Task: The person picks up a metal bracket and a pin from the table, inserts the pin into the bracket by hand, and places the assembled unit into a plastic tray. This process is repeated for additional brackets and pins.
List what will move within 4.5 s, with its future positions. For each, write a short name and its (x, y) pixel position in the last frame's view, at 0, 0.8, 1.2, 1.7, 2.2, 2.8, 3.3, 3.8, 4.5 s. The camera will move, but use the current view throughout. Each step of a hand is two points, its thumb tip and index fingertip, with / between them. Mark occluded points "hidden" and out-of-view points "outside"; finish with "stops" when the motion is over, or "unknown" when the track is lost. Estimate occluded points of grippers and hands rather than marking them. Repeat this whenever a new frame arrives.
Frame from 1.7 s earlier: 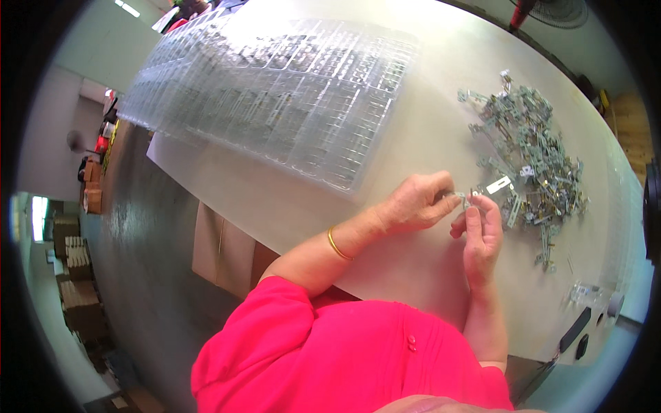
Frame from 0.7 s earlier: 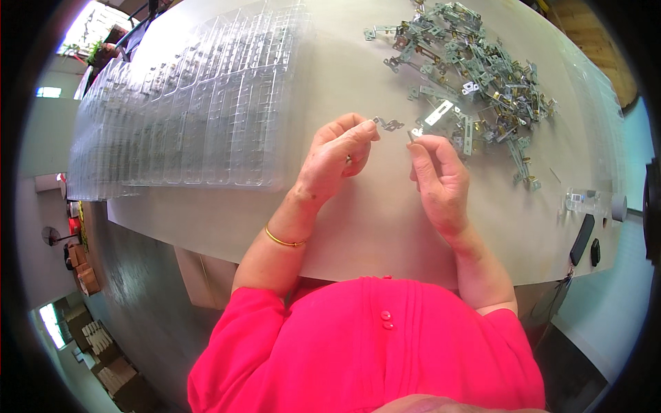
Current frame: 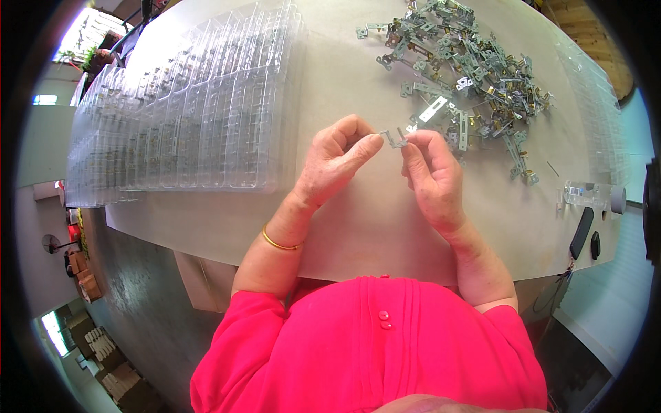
small metal pin: (401, 134) (423, 137) (396, 146) (430, 128) (401, 141) (392, 145) (393, 138) (418, 130) (399, 137)
slotted metal bracket with brass fittings: (386, 137) (390, 151) (372, 154) (388, 133) (364, 130) (376, 136) (384, 144) (387, 148) (375, 135)
left hand: (380, 137)/(374, 146) (388, 148)/(378, 160) (373, 129)/(383, 154) (374, 136)/(392, 116) (366, 125)/(379, 138) (372, 138)/(369, 142) (376, 144)/(373, 143) (385, 152)/(379, 153) (372, 137)/(381, 152)
right hand: (406, 147)/(404, 143) (422, 147)/(420, 144) (400, 162)/(403, 155) (433, 137)/(424, 131) (404, 153)/(400, 150) (397, 159)/(396, 154) (396, 158)/(399, 145) (416, 144)/(417, 143) (405, 148)/(405, 149)

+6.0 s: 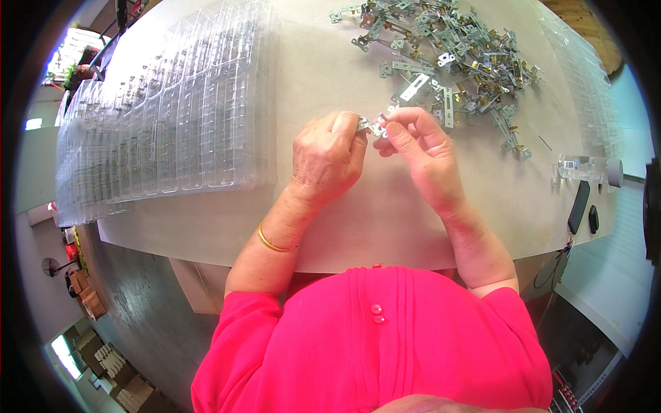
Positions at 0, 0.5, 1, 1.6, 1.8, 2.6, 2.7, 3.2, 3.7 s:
small metal pin: (383, 119) (406, 106) (417, 101) (383, 120) (382, 122) (384, 113) (385, 112) hidden hidden
slotted metal bracket with brass fittings: (368, 126) (383, 124) (388, 119) (377, 114) (383, 114) (372, 102) (373, 108) (390, 121) (391, 120)
left hand: (357, 130)/(356, 127) (368, 140)/(366, 124) (377, 138)/(386, 134) (371, 133)/(367, 113) (377, 136)/(373, 114) (360, 120)/(356, 106) (359, 123)/(359, 112) (386, 135)/(383, 117) (386, 134)/(380, 126)
right hand: (390, 128)/(384, 123) (409, 115)/(407, 109) (421, 110)/(422, 103) (392, 128)/(395, 126) (388, 130)/(391, 126) (394, 123)/(392, 124) (395, 119)/(390, 117) (411, 118)/(402, 117) (410, 116)/(402, 113)

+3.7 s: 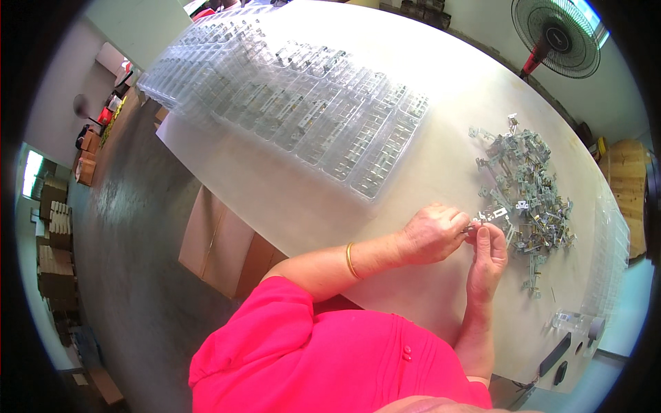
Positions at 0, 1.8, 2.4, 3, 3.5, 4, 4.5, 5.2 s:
small metal pin: hidden (436, 236) (424, 230) (396, 255) stops
slotted metal bracket with brass fittings: (471, 226) (346, 65) hidden hidden hidden hidden hidden hidden
left hand: (462, 234)/(463, 226) (337, 65)/(333, 69) (412, 89)/(404, 78) (486, 215)/(478, 200) (480, 220)/(472, 212) (476, 224)/(468, 218) (477, 217)/(465, 212) (479, 195)/(479, 190)
right hand: (484, 230)/(479, 225) (442, 240)/(438, 238) (433, 237)/(429, 237) (406, 261)/(406, 257) stops

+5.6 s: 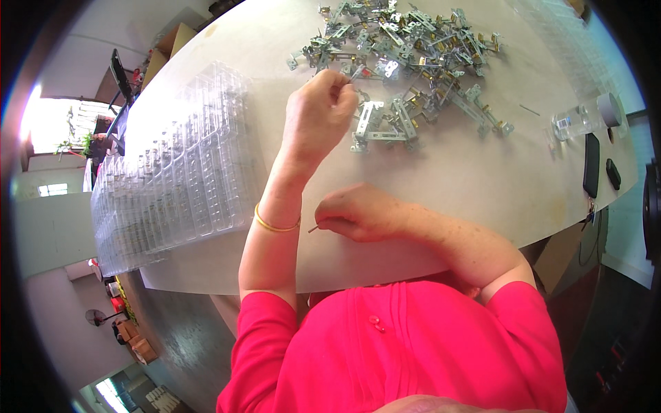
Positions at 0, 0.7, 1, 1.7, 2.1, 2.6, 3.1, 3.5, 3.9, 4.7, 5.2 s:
small metal pin: (313, 229) (345, 133) (346, 139) (344, 139) (351, 139) (348, 137) (345, 137) (340, 135) (353, 138) (358, 128) (352, 133)
slotted metal bracket with brass fittings: (349, 77) (324, 135) (335, 139) (333, 149) (348, 158) (320, 141) (324, 142) (335, 150) (351, 165) (331, 158) (322, 149)
left hand: (348, 88)/(348, 88) (312, 148)/(326, 147) (322, 142)/(332, 153) (330, 153)/(325, 155) (344, 161)/(337, 161) (309, 146)/(320, 153) (314, 149)/(321, 155) (326, 155)/(324, 160) (338, 165)/(333, 168) (287, 142)/(336, 137) (308, 154)/(325, 132)
right hand: (326, 227)/(327, 222) (353, 145)/(351, 144) (354, 145)/(352, 144) (353, 150)/(353, 137) (359, 146)/(358, 142) (353, 146)/(353, 143) (353, 148)/(352, 144) (358, 142)/(351, 139) (361, 141)/(357, 147) (362, 141)/(358, 139) (361, 138)/(353, 141)

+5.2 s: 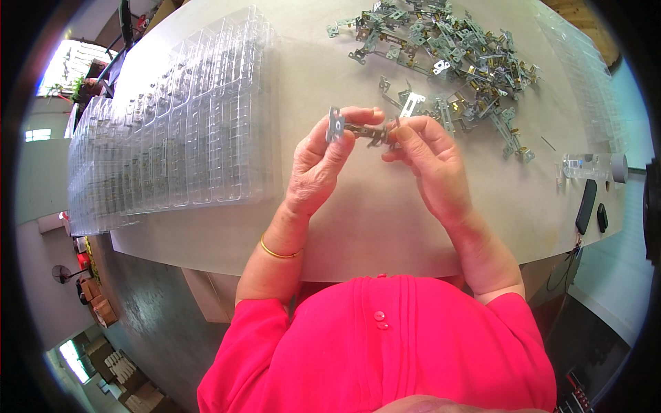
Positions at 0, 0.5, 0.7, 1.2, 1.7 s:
small metal pin: (398, 121) (379, 135) (378, 136) (377, 134) (396, 130)
slotted metal bracket with brass fittings: (362, 130) (357, 135) (361, 135) (368, 135) (381, 148)
left hand: (348, 131)/(368, 112) (352, 127)/(370, 142) (361, 130)/(374, 147) (370, 143)/(365, 146) (383, 154)/(377, 153)
right hand: (406, 129)/(396, 129) (389, 146)/(388, 145) (388, 148)/(387, 147) (388, 145)/(394, 129) (394, 142)/(398, 138)

